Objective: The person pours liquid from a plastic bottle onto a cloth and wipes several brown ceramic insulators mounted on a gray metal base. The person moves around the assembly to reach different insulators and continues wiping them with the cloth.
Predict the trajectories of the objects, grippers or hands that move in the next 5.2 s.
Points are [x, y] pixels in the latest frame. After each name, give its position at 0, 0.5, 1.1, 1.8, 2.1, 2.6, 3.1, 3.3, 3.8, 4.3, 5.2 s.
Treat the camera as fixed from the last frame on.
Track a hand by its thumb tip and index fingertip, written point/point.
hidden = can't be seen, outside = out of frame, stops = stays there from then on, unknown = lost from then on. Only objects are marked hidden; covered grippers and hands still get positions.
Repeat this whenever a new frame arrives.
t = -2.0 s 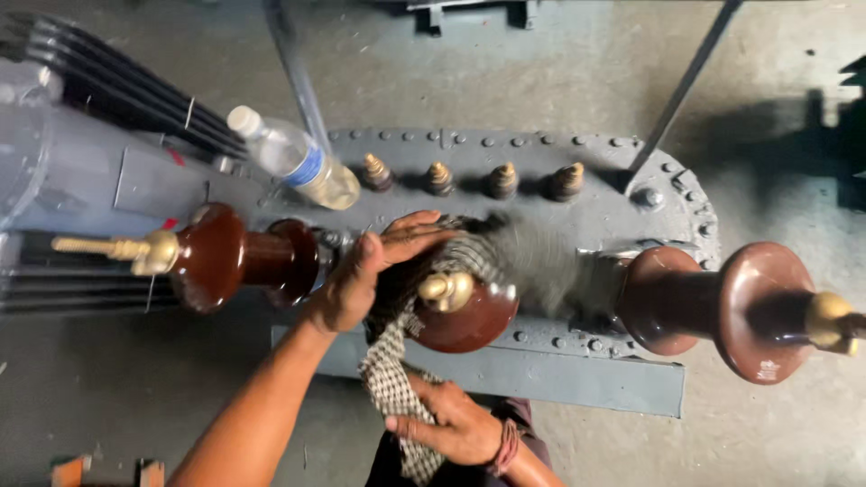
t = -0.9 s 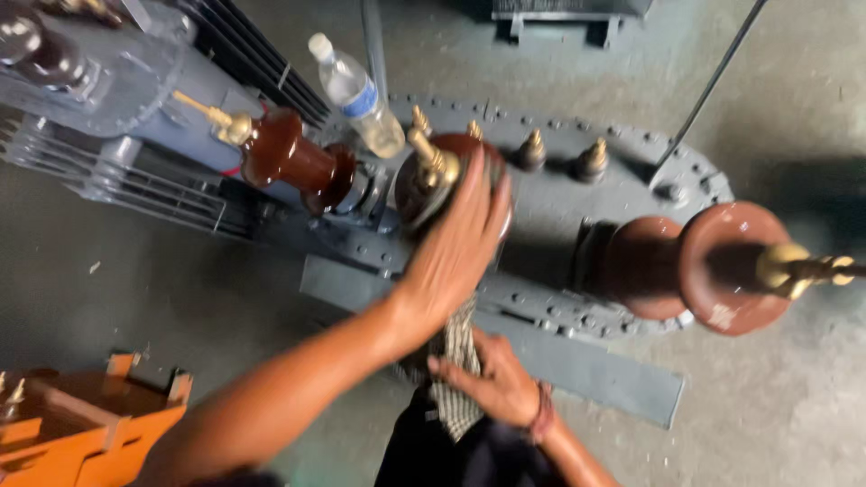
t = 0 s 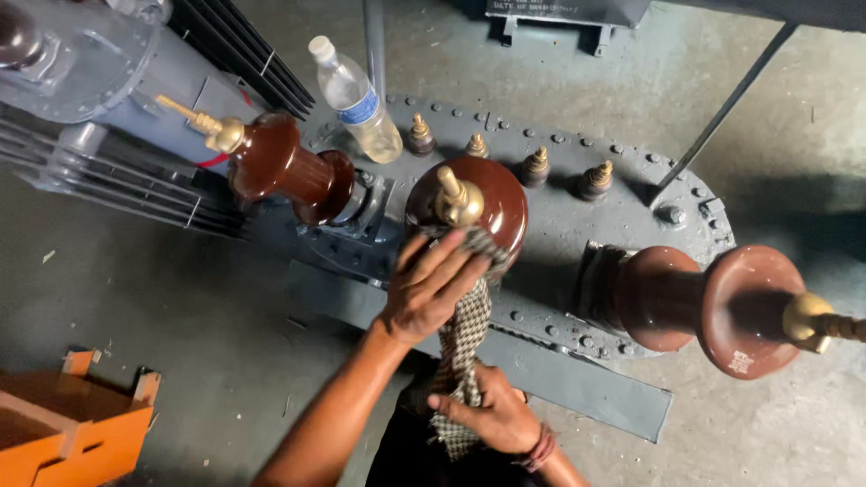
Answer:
black-and-white checkered cloth: [464, 331] [428, 252] [483, 352] [506, 354] [451, 296] [499, 313] [501, 329] [549, 313] [521, 349] [510, 321] [432, 324]
left hand: [472, 278]/[484, 259] [545, 233]/[566, 239] [483, 271]/[452, 239] [487, 383]/[509, 349] [470, 344]/[472, 325] [410, 341]/[419, 332] [426, 322]/[435, 311] [429, 324]/[437, 316] [418, 330]/[422, 315] [430, 325]/[442, 314] [424, 346]/[426, 320]
right hand: [431, 402]/[439, 387] [379, 333]/[396, 312] [449, 402]/[453, 398] [542, 345]/[523, 319] [494, 259]/[525, 230] [493, 245]/[521, 195] [493, 247]/[524, 206] [463, 247]/[495, 200] [438, 285]/[467, 220] [507, 256]/[517, 204] [426, 334]/[467, 311]

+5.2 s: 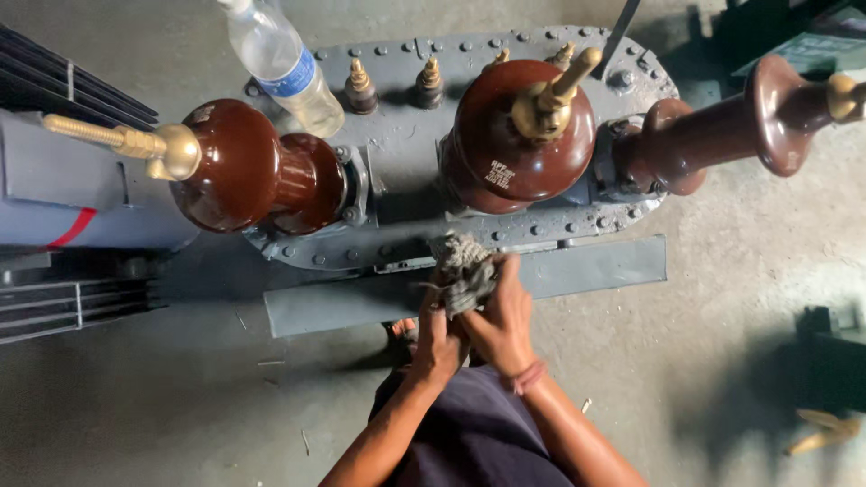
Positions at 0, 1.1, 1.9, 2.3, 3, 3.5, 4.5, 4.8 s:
black-and-white checkered cloth: [464, 273] [416, 238] [436, 183] [435, 182] [412, 221] [407, 225] [524, 237] [563, 138]
left hand: [464, 299]/[450, 274] [465, 159]/[420, 121] [541, 145]/[552, 117] [532, 133]/[546, 113] [535, 163]/[468, 135] [541, 183]/[499, 151] [548, 310]/[527, 257] [413, 315]/[388, 285]
right hand: [466, 285]/[496, 243] [577, 57]/[558, 51] [664, 111]/[685, 81] [661, 141]/[689, 89] [582, 61]/[565, 59] [566, 76]/[554, 58] [509, 263]/[517, 208] [457, 192]/[495, 92]

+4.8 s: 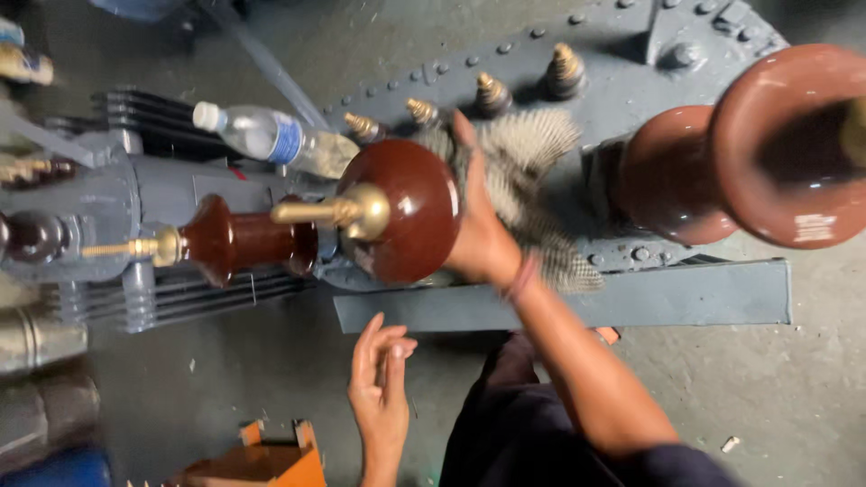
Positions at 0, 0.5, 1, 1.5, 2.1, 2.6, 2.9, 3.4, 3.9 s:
black-and-white checkered cloth: [521, 176] [505, 124] [617, 275] [590, 251] [559, 224] [599, 170] [528, 280] [497, 269] [466, 274]
left hand: [398, 349]/[382, 318] [439, 354]/[433, 320] [430, 357]/[429, 330] [347, 308]/[352, 291] [392, 316]/[395, 293] [400, 332]/[404, 306] [422, 305]/[435, 289] [395, 323]/[406, 301] [429, 279]/[431, 241]
right hand: [391, 251]/[424, 143] [461, 245]/[425, 154] [665, 310]/[666, 294] [509, 191]/[557, 157] [470, 201]/[486, 149] [507, 197]/[538, 159] [466, 284]/[480, 257] [438, 267]/[458, 221] [455, 371]/[490, 324]

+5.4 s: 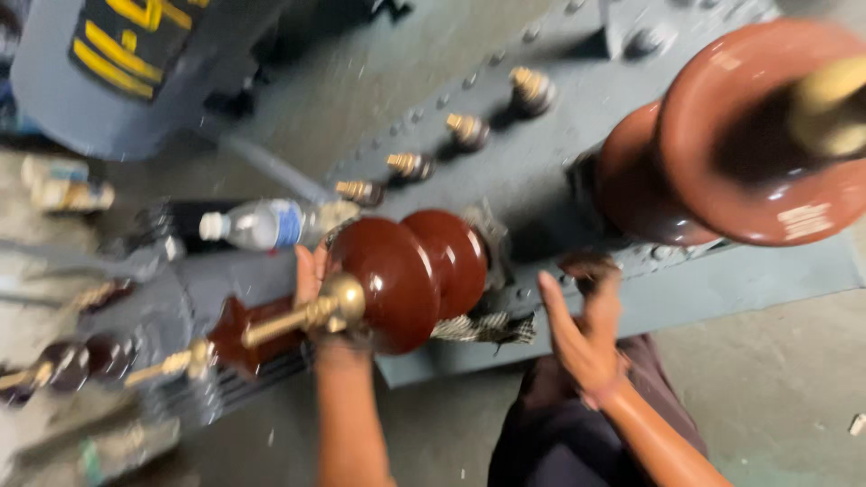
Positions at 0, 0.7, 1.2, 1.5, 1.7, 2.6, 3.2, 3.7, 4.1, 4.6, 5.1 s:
black-and-white checkered cloth: [476, 329] [449, 331] [509, 232] [469, 279] [521, 332] [538, 350] [511, 330] [548, 328] [510, 351] [470, 337] [494, 375]
left hand: [291, 254]/[337, 229] [354, 325]/[377, 285] [466, 335]/[474, 334] [422, 354]/[429, 350] [471, 374]/[479, 385] [504, 269]/[482, 240] [478, 289]/[449, 267] [491, 215]/[468, 176] [488, 327]/[470, 299] [432, 241]/[472, 207] [448, 311]/[434, 299]
right hand: [541, 277]/[572, 267] [453, 346]/[457, 301] [442, 232]/[428, 172] [473, 280]/[480, 242] [552, 357]/[531, 345] [576, 390]/[559, 359] [531, 394]/[519, 394] [559, 348]/[543, 346] [540, 388]/[519, 385] [466, 366]/[451, 330] [515, 405]/[503, 391]

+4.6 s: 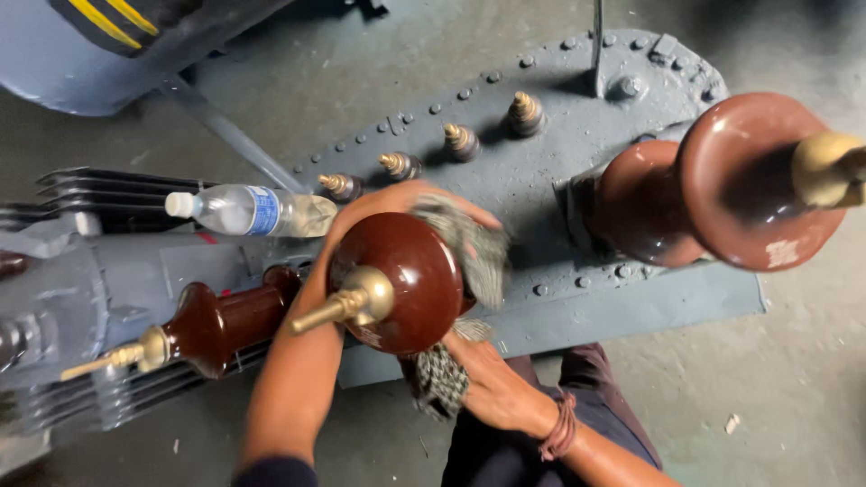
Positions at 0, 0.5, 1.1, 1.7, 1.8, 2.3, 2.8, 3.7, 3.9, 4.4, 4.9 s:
black-and-white checkered cloth: [453, 345] [458, 383] [496, 337] [426, 374] [418, 373] [479, 379] [517, 369] [451, 364] [448, 363] [502, 356] [566, 308]
left hand: [429, 250]/[467, 220] [413, 318]/[400, 305] [468, 304]/[475, 277] [441, 259]/[468, 247] [459, 261]/[485, 250] [416, 292]/[407, 283] [481, 325]/[478, 296] [426, 212]/[490, 163] [329, 236]/[347, 177] [424, 364]/[411, 315] [495, 299]/[488, 214]
right hand: [443, 374]/[429, 337] [483, 412]/[470, 398] [528, 371]/[519, 367] [430, 366]/[419, 317] [424, 364]/[416, 319] [502, 413]/[495, 398] [545, 396]/[530, 386] [466, 367]/[464, 350] [499, 389]/[506, 387] [605, 361]/[608, 361] [623, 331]/[608, 322]

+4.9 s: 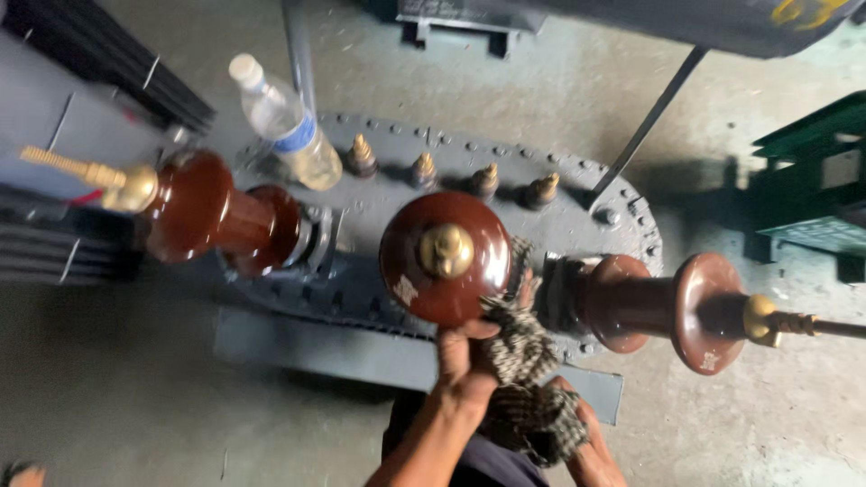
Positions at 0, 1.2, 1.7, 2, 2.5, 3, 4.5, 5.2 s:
black-and-white checkered cloth: [521, 358] [395, 341] [447, 369] [512, 341] [407, 362] [387, 278] [591, 416] [621, 484]
left hand: [489, 322]/[502, 255] [496, 260]/[536, 260] [385, 305]/[371, 275] [502, 322]/[483, 240] [331, 326]/[333, 292] [490, 272]/[512, 263] [557, 460]/[554, 441] [575, 447]/[585, 437]
right hand: [547, 396]/[534, 386] [415, 357]/[417, 321] [526, 414]/[518, 413] [551, 403]/[537, 386] [505, 413]/[493, 400] [403, 345]/[402, 324] [629, 403]/[622, 397] outside/[670, 471]

